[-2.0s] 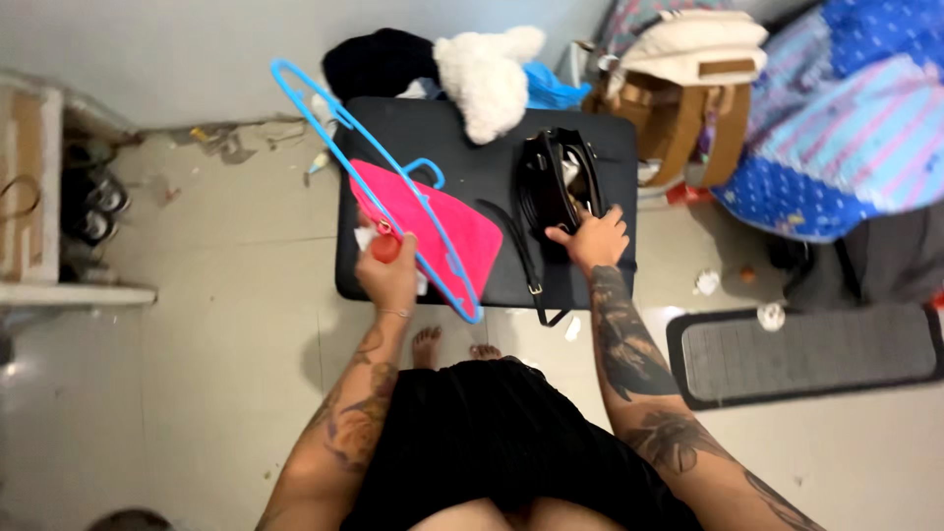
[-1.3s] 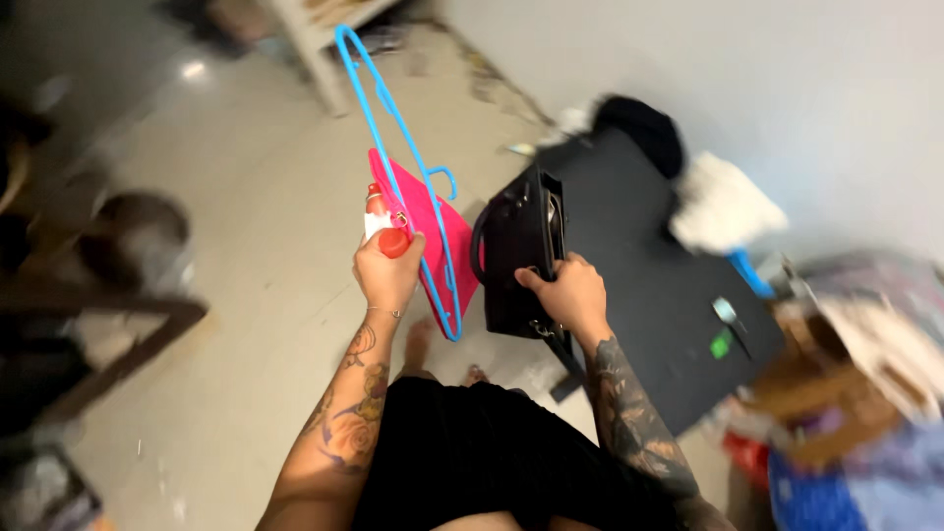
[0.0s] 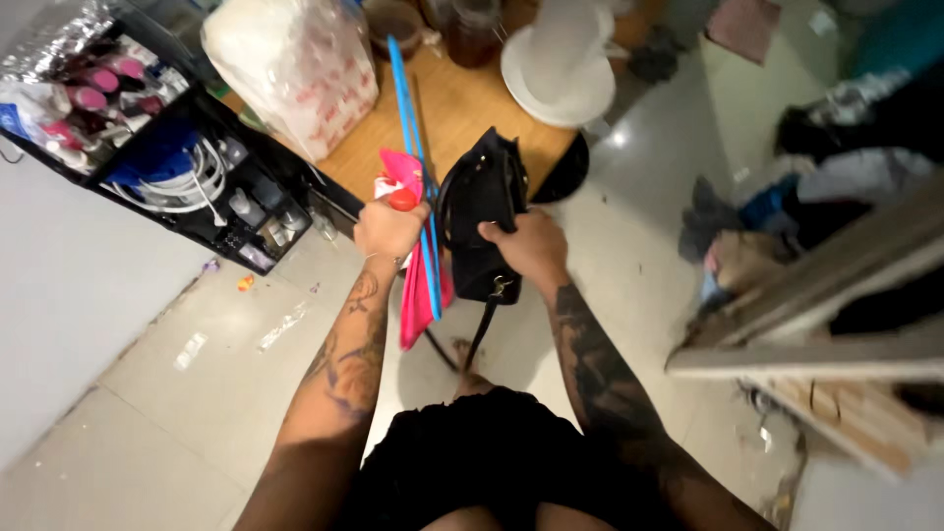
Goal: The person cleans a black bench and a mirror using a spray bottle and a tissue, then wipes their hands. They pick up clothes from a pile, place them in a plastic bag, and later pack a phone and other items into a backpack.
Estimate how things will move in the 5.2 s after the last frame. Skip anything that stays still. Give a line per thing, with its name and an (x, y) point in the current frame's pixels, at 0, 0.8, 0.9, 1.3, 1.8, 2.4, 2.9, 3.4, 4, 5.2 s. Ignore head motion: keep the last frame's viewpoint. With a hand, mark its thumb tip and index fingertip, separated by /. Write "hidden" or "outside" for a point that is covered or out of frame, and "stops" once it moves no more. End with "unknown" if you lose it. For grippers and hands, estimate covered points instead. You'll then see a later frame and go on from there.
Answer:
blue plastic clothes hanger: (417, 170) (390, 139) (394, 142) (410, 138) (410, 138) (410, 138) hidden hidden hidden hidden
pink fabric pouch: (419, 258) (392, 221) (397, 225) (411, 223) (411, 223) (411, 223) hidden hidden hidden hidden
black handbag: (484, 214) (474, 203) (470, 202) (466, 201) (473, 221) (456, 378) hidden hidden hidden hidden
red spray bottle: (386, 186) (352, 153) (354, 168) (355, 170) (370, 191) (780, 486) outside outside outside outside
red bottle cap: (400, 198) (363, 166) (370, 180) (393, 187) (400, 246) (691, 515) outside outside outside outside
white tissue: (382, 189) (375, 178) (375, 176) (372, 172) (385, 212) (728, 512) outside outside outside outside
left hand: (426, 207)/(407, 206) (384, 175)/(367, 179) (384, 184)/(359, 186) (402, 186)/(383, 180) (422, 233)/(409, 211) outside outside outside outside outside
right hand: (480, 230)/(512, 238) (475, 206)/(502, 221) (472, 206)/(496, 218) (451, 234)/(479, 214) (464, 225)/(475, 212) (763, 497)/(793, 452) outside outside outside outside

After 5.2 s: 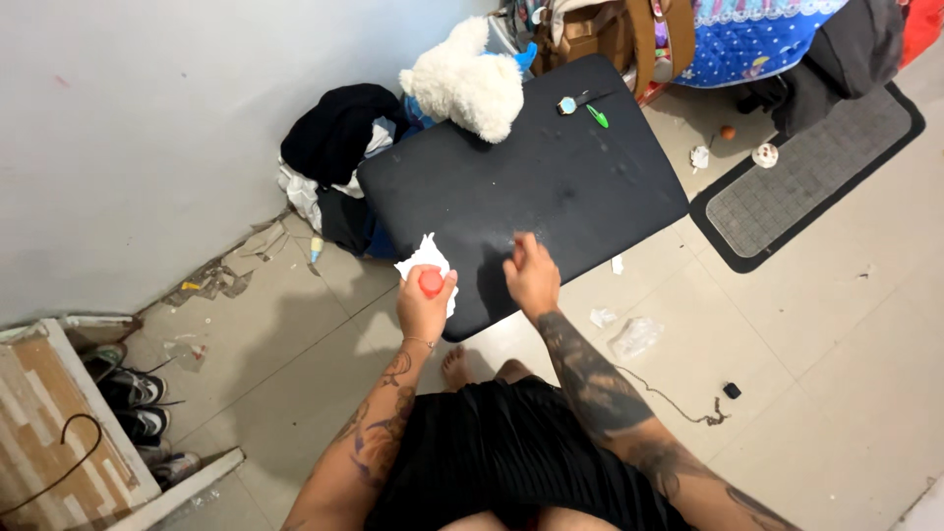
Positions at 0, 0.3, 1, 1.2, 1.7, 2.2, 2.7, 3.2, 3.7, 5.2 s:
red spray bottle: (519, 254) (512, 211) (589, 202) (558, 196) (439, 105) outside (536, 56) (550, 169) (519, 210) (704, 192)
red bottle cap: (431, 282) (425, 278) (424, 222) (422, 205) (421, 188) (424, 195) (430, 196) (438, 205) (444, 207) (485, 185)
white tissue: (425, 264) (419, 261) (416, 207) (414, 190) (412, 174) (415, 179) (420, 182) (428, 192) (436, 195) (482, 169)
white plush toy: (466, 83) (466, 83) (466, 83) (466, 83) (417, 46) outside outside outside outside hidden
wristwatch with light blue face: (568, 106) (568, 106) (568, 106) (568, 106) (568, 106) (568, 106) (568, 106) (568, 106) (568, 106) (685, 141)
left hand: (455, 274)/(436, 272) (449, 269)/(431, 270) (445, 214)/(427, 214) (443, 194)/(425, 198) (440, 173)/(422, 180) (444, 178)/(427, 187) (451, 181)/(434, 190) (457, 193)/(440, 198) (465, 198)/(447, 203) (508, 179)/(489, 182)
right hand: (510, 260)/(517, 235) (503, 216)/(510, 190) (574, 212)/(586, 191) (548, 205)/(555, 183) (428, 121)/(434, 94) outside (518, 69)/(536, 33) (542, 179)/(547, 156) (518, 221)/(515, 204) (685, 172)/(711, 180)

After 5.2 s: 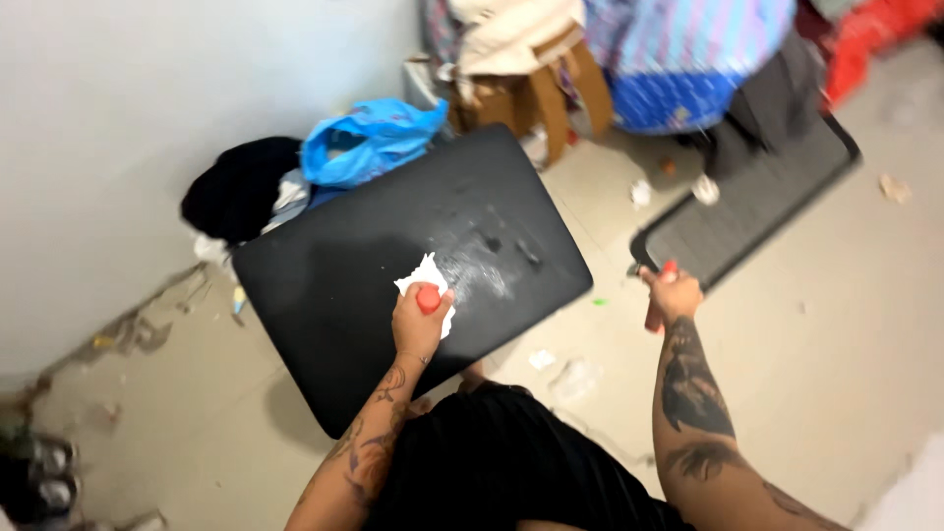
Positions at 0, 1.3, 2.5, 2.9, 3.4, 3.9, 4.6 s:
red spray bottle: (659, 295) outside hidden outside outside outside outside
red bottle cap: (428, 298) outside outside outside outside outside outside
white tissue: (425, 280) outside outside outside outside outside outside
wristwatch with light blue face: (637, 271) outside hidden hidden hidden hidden hidden
left hand: (452, 293)/(433, 292) outside outside outside outside outside outside
right hand: (641, 273)/(667, 282) outside unknown

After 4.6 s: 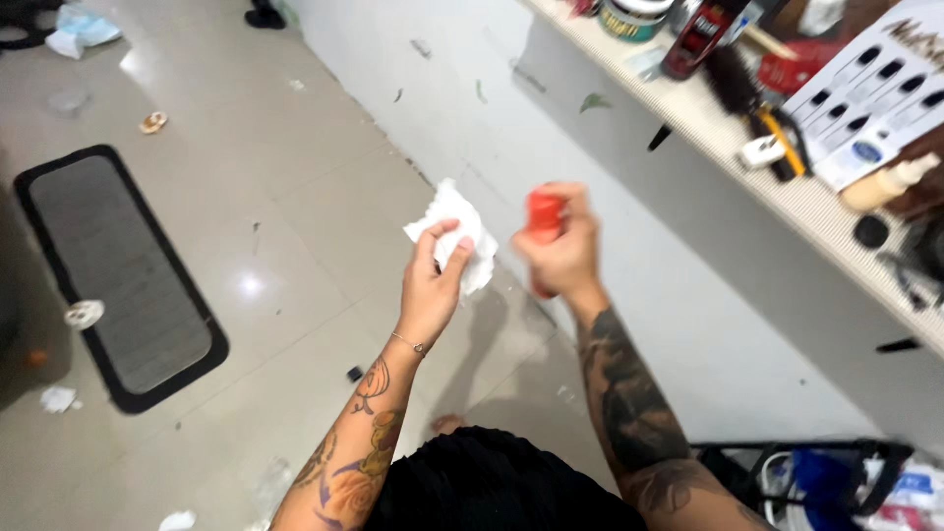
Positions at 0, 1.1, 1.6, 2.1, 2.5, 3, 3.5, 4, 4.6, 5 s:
red spray bottle: (544, 248) (702, 86) hidden hidden hidden hidden hidden hidden hidden hidden
red bottle cap: (544, 211) (730, 49) hidden hidden hidden hidden hidden hidden hidden hidden
white tissue: (454, 236) (525, 162) (172, 386) outside outside outside outside outside outside outside
left hand: (467, 243)/(458, 227) (544, 174)/(532, 158) (178, 393)/(147, 374) outside outside outside outside outside outside outside
right hand: (520, 232)/(543, 193) (623, 105)/(718, 83) (186, 384)/(189, 337) outside outside outside outside outside outside outside

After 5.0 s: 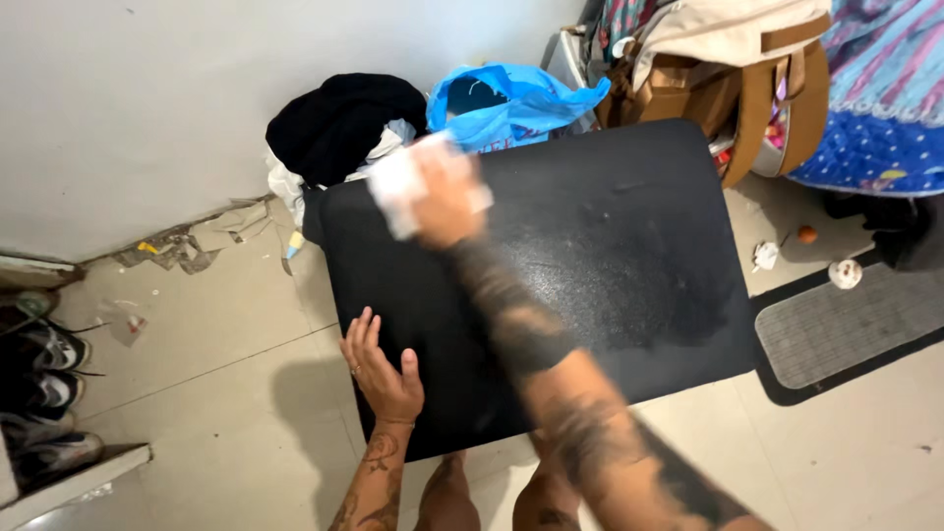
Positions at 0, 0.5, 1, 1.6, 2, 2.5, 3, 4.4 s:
white tissue: (423, 183) (512, 161) (496, 381) (458, 240) (671, 212) (420, 335) (595, 279) hidden
left hand: (407, 348)/(376, 318) (382, 356)/(350, 329) (368, 350)/(352, 321) (429, 343)/(395, 314) (424, 337)/(391, 311) (387, 352)/(353, 323) (394, 370)/(377, 339) outside
right hand: (421, 211)/(419, 187) (501, 165)/(521, 133) (488, 382)/(494, 341) (437, 257)/(449, 208) (664, 193)/(696, 186) (405, 358)/(405, 312) (561, 272)/(598, 247) outside/(279, 530)

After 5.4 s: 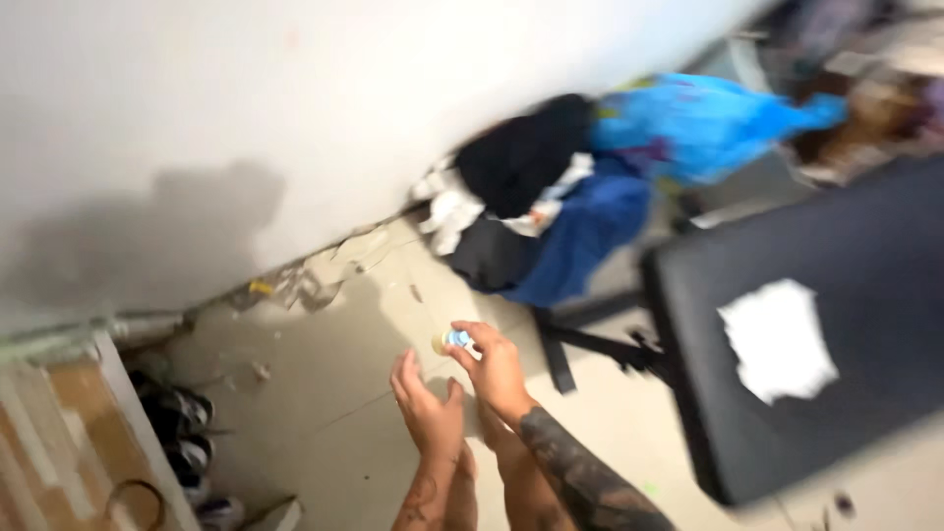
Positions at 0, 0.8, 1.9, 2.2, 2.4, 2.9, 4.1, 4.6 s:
white tissue: (777, 341) (680, 258) (861, 121) (890, 226) (848, 264) outside outside outside
small yellow bottle with blue cap: (453, 341) (571, 302) (680, 227) (751, 246) (784, 255) outside hidden hidden
left hand: (453, 382)/(412, 355) (621, 304)/(605, 284) (760, 212)/(747, 194) (838, 235)/(821, 220) (889, 256)/(864, 238) outside outside unknown
right hand: (449, 347)/(454, 323) (622, 274)/(636, 250) (781, 143)/(807, 127) (829, 228)/(851, 227) (806, 279)/(802, 282) outside outside unknown

